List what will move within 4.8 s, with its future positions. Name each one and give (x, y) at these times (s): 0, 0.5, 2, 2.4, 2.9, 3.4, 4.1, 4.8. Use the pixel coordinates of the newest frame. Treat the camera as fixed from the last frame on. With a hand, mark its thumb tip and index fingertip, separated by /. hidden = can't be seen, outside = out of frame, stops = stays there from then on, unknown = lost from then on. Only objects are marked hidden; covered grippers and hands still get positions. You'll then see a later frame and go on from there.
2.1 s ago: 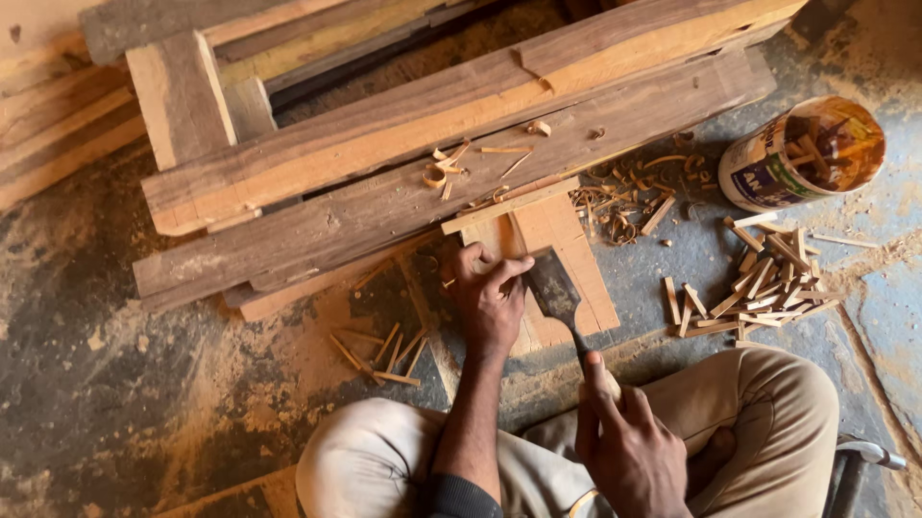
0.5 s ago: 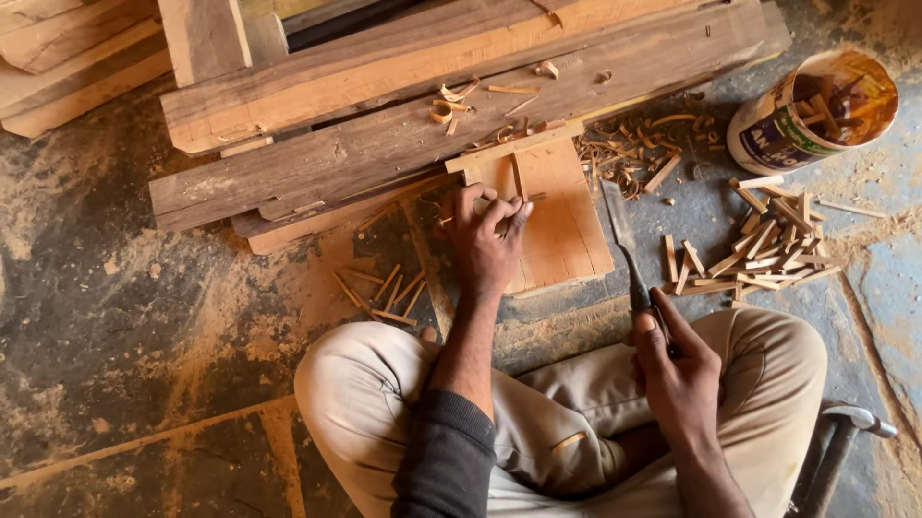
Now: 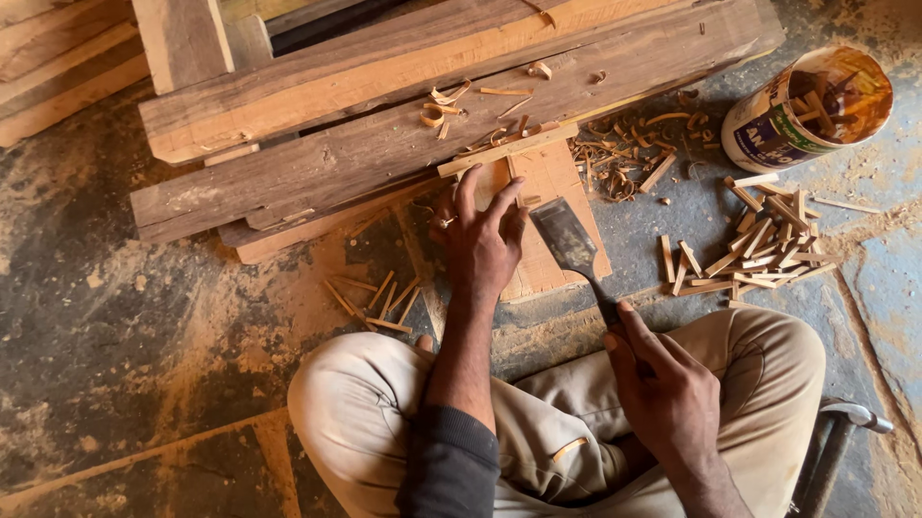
wide chisel with wooden handle: (595, 285) (603, 280) (579, 278) (564, 268) (558, 253) (544, 232) (599, 277) (579, 278)
left hand: (527, 212)/(520, 181) (530, 216)/(513, 186) (518, 225)/(520, 197) (524, 233)/(528, 213) (521, 232)/(523, 204) (520, 222)/(517, 199) (518, 225)/(522, 204) (525, 231)/(518, 199)
right hand: (608, 343)/(623, 303) (621, 341)/(635, 300) (595, 336)/(598, 295) (568, 322)/(578, 283) (560, 306)/(567, 262) (544, 279)/(553, 241) (622, 342)/(637, 296) (600, 344)/(604, 299)

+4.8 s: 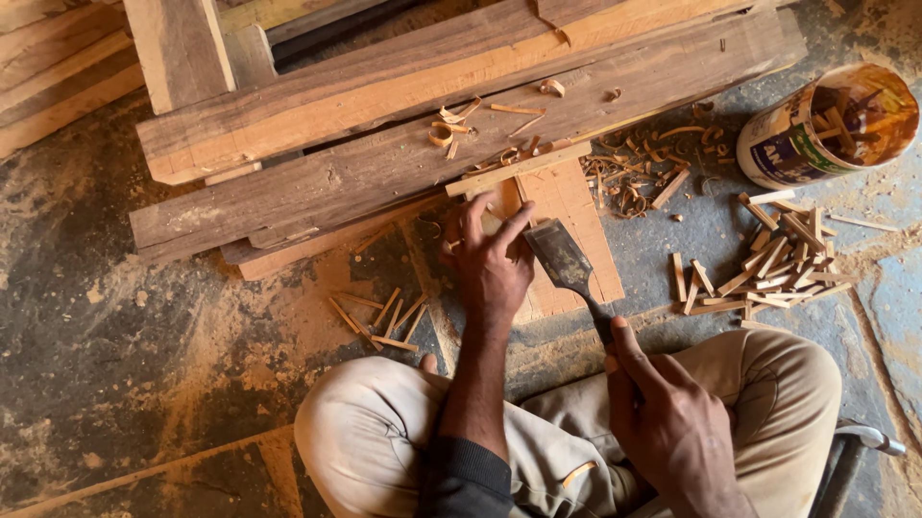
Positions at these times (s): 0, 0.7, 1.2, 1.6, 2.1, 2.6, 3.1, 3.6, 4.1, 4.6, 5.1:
wide chisel with wooden handle: (589, 299) (569, 289) (576, 278) (561, 251) (567, 252) (641, 266) (624, 270) (620, 273) (596, 301) stops
small wooden peg: hidden hidden (510, 235) (511, 235) (512, 236) (530, 221) (520, 223) (527, 221) (526, 223) (525, 224) hidden
left hand: (533, 244)/(526, 212) (533, 232)/(528, 230) (544, 228)/(498, 205) (534, 240)/(501, 211) (542, 237)/(504, 211) (538, 232)/(524, 220) (538, 226)/(517, 233) (528, 225)/(517, 224) (524, 244)/(521, 197) stops
right hand: (611, 368)/(615, 322) (579, 337)/(591, 299) (584, 328)/(595, 288) (572, 302)/(576, 261) (566, 297)/(574, 260) (659, 314)/(656, 282) (637, 316)/(642, 285) (636, 328)/(650, 295) (616, 359)/(625, 323) (606, 360)/(617, 325) (603, 363)/(610, 321)

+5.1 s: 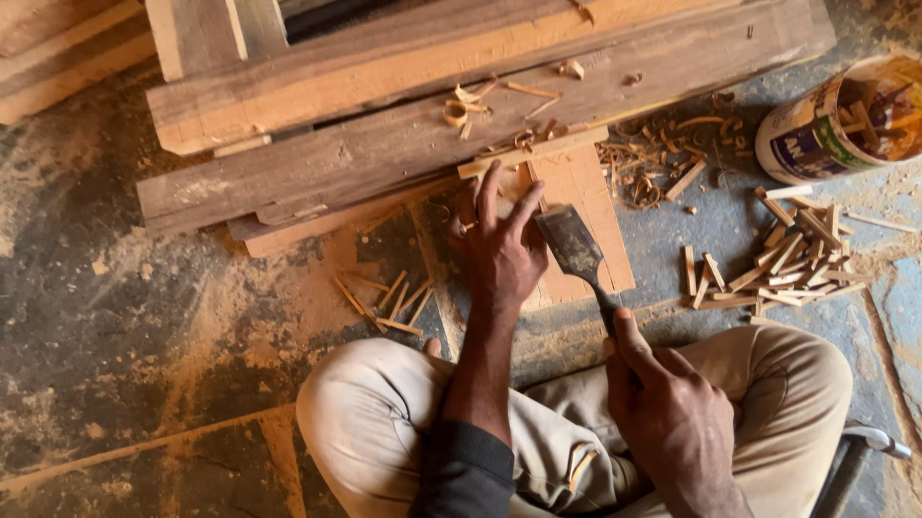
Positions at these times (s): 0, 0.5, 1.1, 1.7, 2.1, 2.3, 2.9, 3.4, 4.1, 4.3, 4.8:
wide chisel with wooden handle: (598, 289) (570, 243) (590, 291) (583, 273) (576, 264) (563, 245) (643, 278) (597, 291) (575, 269) (563, 244) (570, 258)
left hand: (535, 231)/(538, 187) (546, 225)/(550, 201) (545, 232)/(545, 224) (542, 239)/(542, 217) (537, 245)/(544, 215) (540, 235)/(543, 209) (544, 223)/(544, 207) (537, 235)/(537, 200) (539, 243)/(548, 206) stops
right hand: (610, 353)/(619, 311) (576, 299)/(582, 251) (590, 352)/(599, 304) (585, 330)/(590, 281) (574, 317)/(584, 270) (559, 295)/(567, 252) (654, 352)/(676, 301) (615, 358)/(629, 307) (581, 324)/(594, 281) (568, 298)/(580, 258) (575, 315)/(587, 270)

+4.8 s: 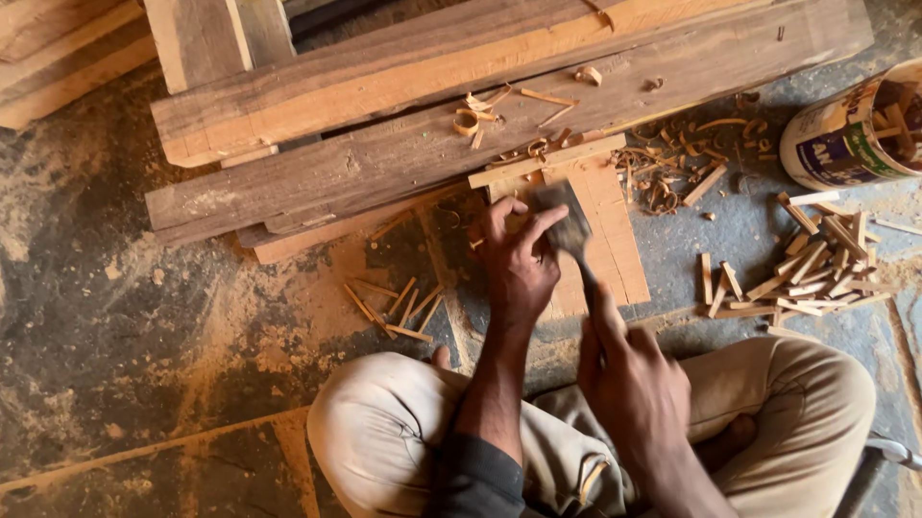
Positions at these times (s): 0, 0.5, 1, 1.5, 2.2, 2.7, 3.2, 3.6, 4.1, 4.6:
wide chisel with wooden handle: (583, 266) (682, 240) (583, 270) (560, 266) (588, 263) (607, 262) (611, 262) (612, 259) (618, 253) (634, 252)
small wooden peg: hidden hidden hidden hidden (531, 218) (521, 191) (534, 190) (547, 211) (554, 207) (558, 205)
left hand: (548, 249)/(560, 209) (550, 212)/(533, 202) (398, 284)/(376, 277) (681, 270)/(693, 259) (498, 224)/(518, 187) (521, 212)/(507, 208) (551, 219)/(529, 189) (547, 216)/(539, 191) (561, 219)/(549, 198) (567, 214)/(557, 182)
right hand: (587, 325)/(601, 279) (684, 310)/(663, 270) (582, 326)/(589, 308) (564, 315)/(563, 298) (584, 307)/(580, 292) (609, 308)/(601, 300) (615, 310)/(605, 300) (615, 309)/(603, 298) (622, 302)/(607, 287) (644, 325)/(662, 272)

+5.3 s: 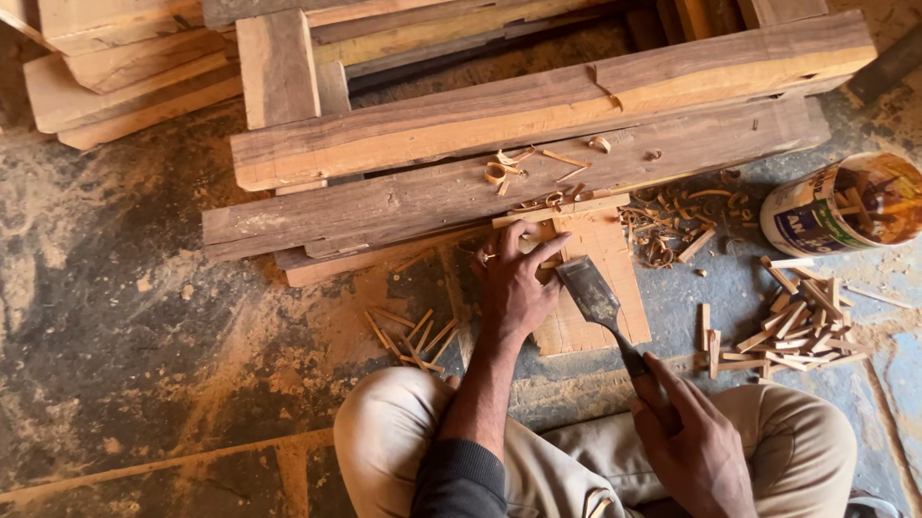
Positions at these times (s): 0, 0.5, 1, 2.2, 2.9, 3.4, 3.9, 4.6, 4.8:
wide chisel with wooden handle: (618, 335) (618, 337) (603, 340) (612, 307) (637, 283) (660, 300) (647, 301) (640, 312) (627, 329)
small wooden peg: (547, 263) (547, 268) hidden hidden (579, 253) (572, 255) (568, 258) (568, 259) (557, 264)
left hand: (557, 280)/(563, 238) (554, 283)/(559, 243) (559, 270)/(560, 269) (586, 261)/(574, 261) (595, 256)/(566, 220) (575, 253)/(558, 241) (549, 270)/(566, 254) (568, 271)/(566, 238) (566, 272)/(562, 235)
right hand: (637, 403)/(652, 350) (639, 399)/(645, 350) (611, 396)/(627, 354) (617, 355)/(629, 332) (654, 322)/(641, 306) (667, 349)/(671, 318) (657, 354)/(660, 324) (657, 368)/(668, 332) (650, 389)/(665, 351)

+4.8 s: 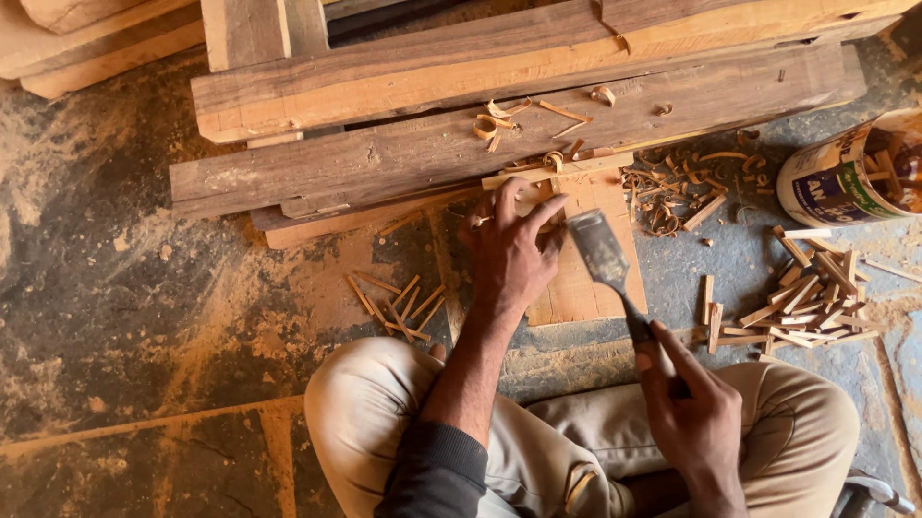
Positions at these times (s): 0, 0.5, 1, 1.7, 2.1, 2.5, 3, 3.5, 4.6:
wide chisel with wooden handle: (625, 299) (616, 305) (600, 293) (623, 273) (642, 298) (622, 309) (614, 308) (596, 310) (658, 297)
left hand: (564, 239)/(560, 198) (554, 245)/(565, 210) (557, 243)/(561, 233) (566, 235)/(550, 227) (561, 233)/(548, 231) (566, 240)/(560, 208) (556, 245)/(557, 209) (549, 246)/(565, 228) (561, 230)/(544, 205)
right hand: (645, 362)/(664, 324) (630, 366)/(641, 328) (603, 350)/(618, 315) (641, 324)/(646, 297) (660, 365)/(676, 332) (638, 369)/(660, 334) (630, 366)/(642, 329) (594, 362)/(610, 326) (669, 349)/(672, 320)

